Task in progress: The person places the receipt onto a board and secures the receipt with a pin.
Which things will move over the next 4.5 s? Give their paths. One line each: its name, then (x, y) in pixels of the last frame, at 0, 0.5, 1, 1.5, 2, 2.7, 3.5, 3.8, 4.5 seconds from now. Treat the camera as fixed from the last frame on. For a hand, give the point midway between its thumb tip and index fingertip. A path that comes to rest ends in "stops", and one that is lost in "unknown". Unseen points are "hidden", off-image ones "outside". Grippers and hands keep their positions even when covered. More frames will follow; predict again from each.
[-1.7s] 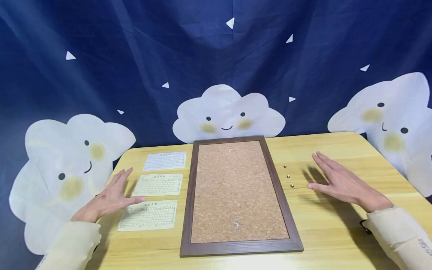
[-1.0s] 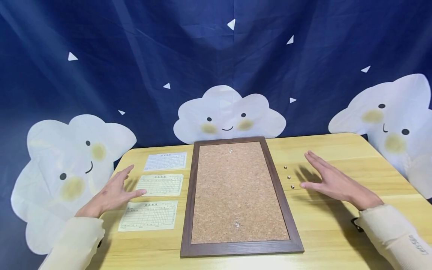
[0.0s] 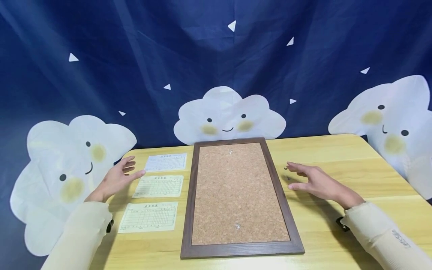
left hand: (136, 164) (138, 163) (137, 160) (140, 162) (142, 163) (144, 164) (136, 160) (139, 160) (143, 158)
right hand: (287, 175) (283, 178) (278, 184) (275, 187) stops

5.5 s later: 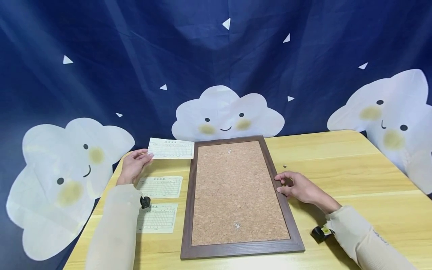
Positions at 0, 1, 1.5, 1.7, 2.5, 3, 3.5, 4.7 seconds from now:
white paper receipt: (171, 149) (179, 146) (181, 144) (181, 144) (183, 142) (187, 142) (192, 142) (200, 141)
left hand: (148, 153) (156, 151) (158, 150) (159, 149) (161, 149) (164, 148) (169, 148) (176, 147)
right hand: (276, 185) (270, 182) (258, 164) (254, 159) (241, 152) (230, 149) (225, 147) (221, 145)

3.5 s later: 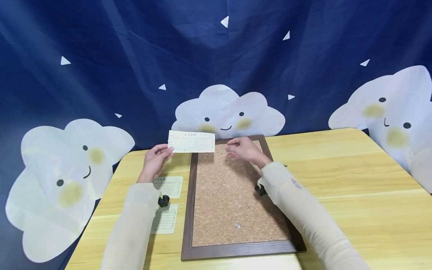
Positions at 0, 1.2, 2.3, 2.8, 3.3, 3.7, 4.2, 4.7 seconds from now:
white paper receipt: (192, 142) (200, 141) (215, 142) (219, 143) (223, 145) (226, 147) (227, 152) (228, 156)
left hand: (168, 148) (176, 147) (191, 150) (196, 151) (200, 153) (203, 154) (205, 158) (206, 161)
right hand: (225, 147) (221, 145) (237, 143) (240, 144) (244, 146) (247, 148) (247, 152) (247, 154)

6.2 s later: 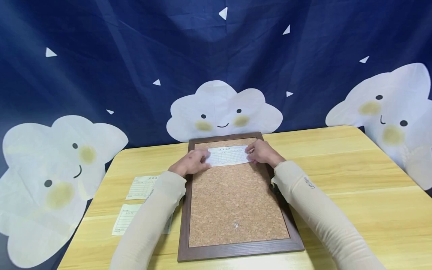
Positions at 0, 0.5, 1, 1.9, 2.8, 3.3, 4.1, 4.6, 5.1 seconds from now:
right hand: (247, 155) (247, 157) (245, 156) (248, 156) (262, 151) (271, 154) (282, 163) stops

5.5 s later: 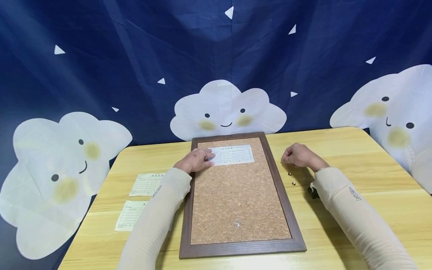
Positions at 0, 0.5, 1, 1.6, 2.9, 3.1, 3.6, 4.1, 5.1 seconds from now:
small metal thumbtack: (282, 162) (276, 156) (268, 153) (264, 151) (253, 147) (252, 147) (248, 145) (246, 143) (236, 144)
right hand: (284, 162) (277, 156) (269, 153) (264, 151) (254, 149) (253, 149) (249, 146) (246, 143) (236, 142)

